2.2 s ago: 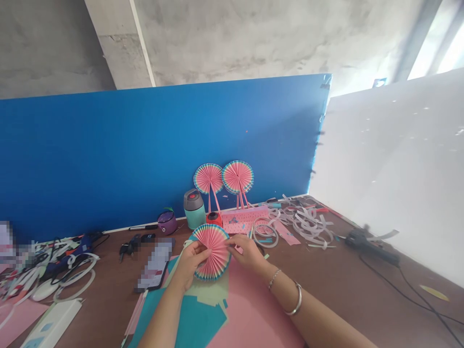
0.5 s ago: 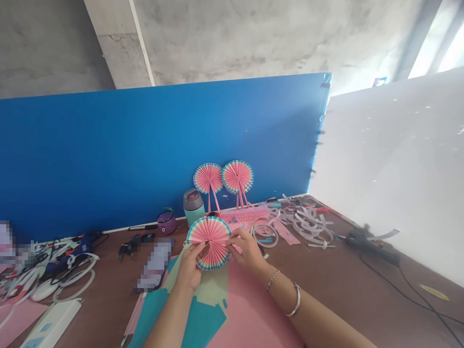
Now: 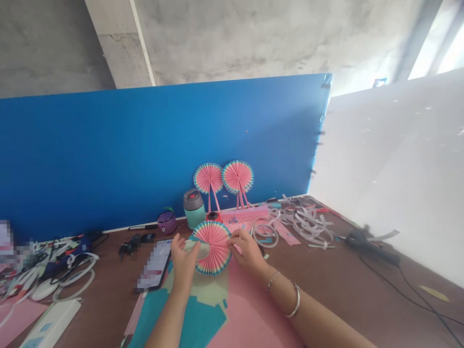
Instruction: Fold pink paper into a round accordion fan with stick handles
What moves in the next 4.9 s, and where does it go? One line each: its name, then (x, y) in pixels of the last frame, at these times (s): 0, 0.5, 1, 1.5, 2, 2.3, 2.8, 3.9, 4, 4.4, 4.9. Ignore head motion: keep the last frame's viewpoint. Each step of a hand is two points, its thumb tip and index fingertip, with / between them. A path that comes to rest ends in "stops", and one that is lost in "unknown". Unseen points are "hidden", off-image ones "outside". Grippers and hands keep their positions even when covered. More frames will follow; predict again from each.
pink pleated paper fan with teal rim: (211, 246) (212, 252) (215, 262) (217, 264) stops
thin white tape roll: (266, 235) (266, 235) (266, 235) (265, 232) (246, 222) (225, 237) (244, 230) (240, 236) (240, 236) (232, 231) (229, 233)
left hand: (197, 240)/(184, 233) (218, 251)/(220, 250) (214, 258)/(216, 264) (212, 260)/(215, 267) (217, 253)/(222, 241) (219, 253)/(222, 236) (217, 254)/(222, 240) (215, 253)/(222, 242) (215, 253)/(223, 241) (217, 254)/(221, 237) (217, 251)/(220, 250)
right hand: (231, 244)/(228, 247) (227, 251)/(221, 252) (228, 258)/(227, 262) (248, 233)/(248, 238) (244, 232)/(241, 234) (234, 247)/(226, 240) (242, 237)/(236, 237) (261, 229)/(256, 227) (251, 233)/(247, 230) (235, 244)/(233, 244) (229, 247)/(229, 249)

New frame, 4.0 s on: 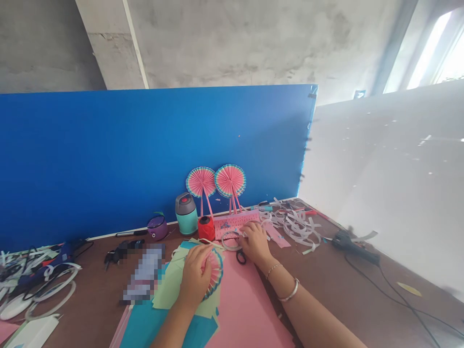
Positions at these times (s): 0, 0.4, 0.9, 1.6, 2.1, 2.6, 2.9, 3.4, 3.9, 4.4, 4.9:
thin white tape roll: (232, 240) (224, 235) (221, 238) (224, 239) (227, 238) (231, 241) (243, 232) (243, 237) stops
short strip of white double-sided tape: hidden hidden hidden (211, 246) (212, 245) (209, 245) (200, 242) (209, 251) (209, 259) stops
left hand: (207, 258)/(215, 246) (209, 259)/(213, 241) (209, 255)/(212, 255) (202, 250)/(204, 252) (204, 251)/(206, 253) (200, 249)/(201, 251) (191, 245)/(192, 247) (206, 255)/(209, 256) (198, 266)/(205, 260) (198, 270)/(206, 260) (198, 270)/(206, 261)
right hand: (243, 236)/(240, 233) (227, 248)/(225, 248) (221, 251)/(221, 254) (226, 246)/(220, 248) (227, 245)/(223, 250) (230, 240)/(227, 248) (243, 234)/(239, 228) (221, 252)/(220, 256) (222, 262)/(220, 266) stops

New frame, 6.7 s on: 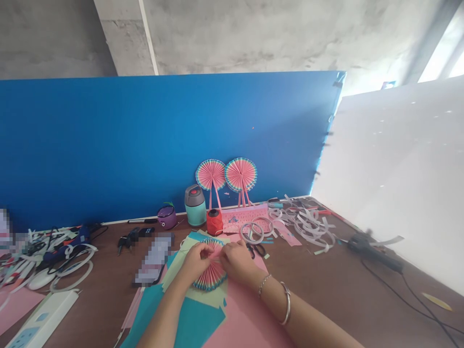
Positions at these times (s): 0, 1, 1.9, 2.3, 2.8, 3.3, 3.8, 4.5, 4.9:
pink pleated paper fan with teal rim: (211, 264) (211, 264) (214, 264) (215, 264) (213, 264) (216, 251) stops
left hand: (207, 260)/(213, 254) (209, 259)/(216, 254) (212, 256)/(215, 258) (212, 258)/(214, 258) (206, 264)/(215, 258) (207, 259)/(213, 251) (215, 259)/(220, 252) (213, 258)/(214, 252) (221, 252)/(218, 249)
right hand: (226, 255)/(225, 261) (224, 253)/(224, 259) (227, 253)/(222, 252) (233, 253)/(225, 247) (228, 253)/(224, 256) (229, 251)/(227, 252) (225, 251)/(226, 255) (232, 242)/(232, 245) (235, 237)/(232, 231)

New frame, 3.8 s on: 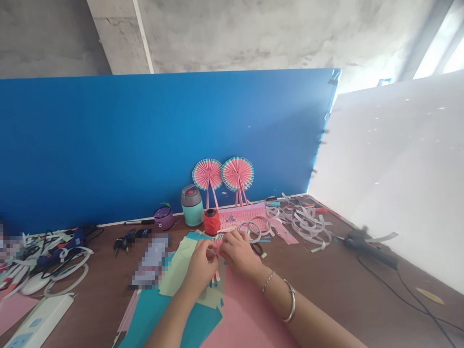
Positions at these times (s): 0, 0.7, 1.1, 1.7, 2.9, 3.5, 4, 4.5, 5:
pink pleated paper fan with teal rim: (215, 254) (212, 253) (213, 255) (216, 255) (218, 245) stops
left hand: (212, 259)/(217, 252) (210, 258)/(211, 252) (218, 252)/(215, 249) (220, 248)/(217, 246) (218, 251)/(216, 240) stops
right hand: (222, 251)/(223, 255) (229, 241)/(229, 244) (232, 237)/(229, 231) (219, 246)/(222, 255) (222, 248)/(220, 254) stops

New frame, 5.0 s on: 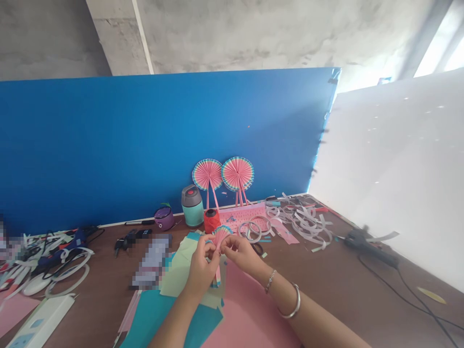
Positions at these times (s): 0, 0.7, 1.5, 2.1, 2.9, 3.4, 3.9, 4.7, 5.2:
pink pleated paper fan with teal rim: (219, 246) (206, 243) (209, 241) (209, 242) (209, 250) (210, 251) (209, 251) (209, 249) (207, 247)
left hand: (219, 249)/(216, 239) (207, 242)/(203, 238) (209, 238)/(193, 224) (210, 238)/(185, 226) (213, 242)/(212, 245) (213, 243)/(212, 246) (212, 243)/(212, 246) (209, 242)/(209, 244) (205, 239)/(207, 239)
right hand: (223, 249)/(222, 253) (257, 214)/(258, 223) (237, 238)/(233, 230) (225, 248)/(223, 250) (226, 248)/(224, 252) (225, 247)/(222, 251) (226, 248)/(223, 252) (230, 245)/(227, 249) (227, 243)/(227, 237)

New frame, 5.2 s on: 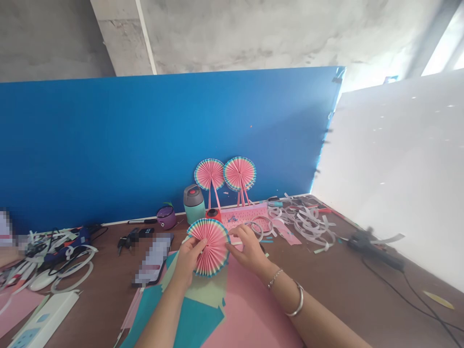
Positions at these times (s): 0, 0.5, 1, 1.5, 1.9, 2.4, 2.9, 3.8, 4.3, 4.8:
pink pleated paper fan with teal rim: (209, 246) (209, 247) (209, 249) (212, 249) (214, 250) (217, 252) (215, 250) (220, 249) (220, 242) (225, 234)
left hand: (207, 238)/(209, 238) (208, 239)/(209, 240) (209, 242)/(211, 239) (211, 241)/(213, 239) (216, 242)/(216, 241) (221, 245)/(220, 248) (215, 243)/(215, 246) (219, 243)/(222, 246) (211, 241)/(208, 241) (221, 249)/(220, 246)
right hand: (229, 242)/(229, 237) (228, 244)/(225, 244) (228, 243)/(224, 241) (232, 240)/(229, 242) (229, 245)/(225, 244) (226, 248)/(223, 252) (233, 240)/(231, 244) (234, 234)/(232, 233) (234, 234)/(234, 232) (242, 227)/(242, 230)

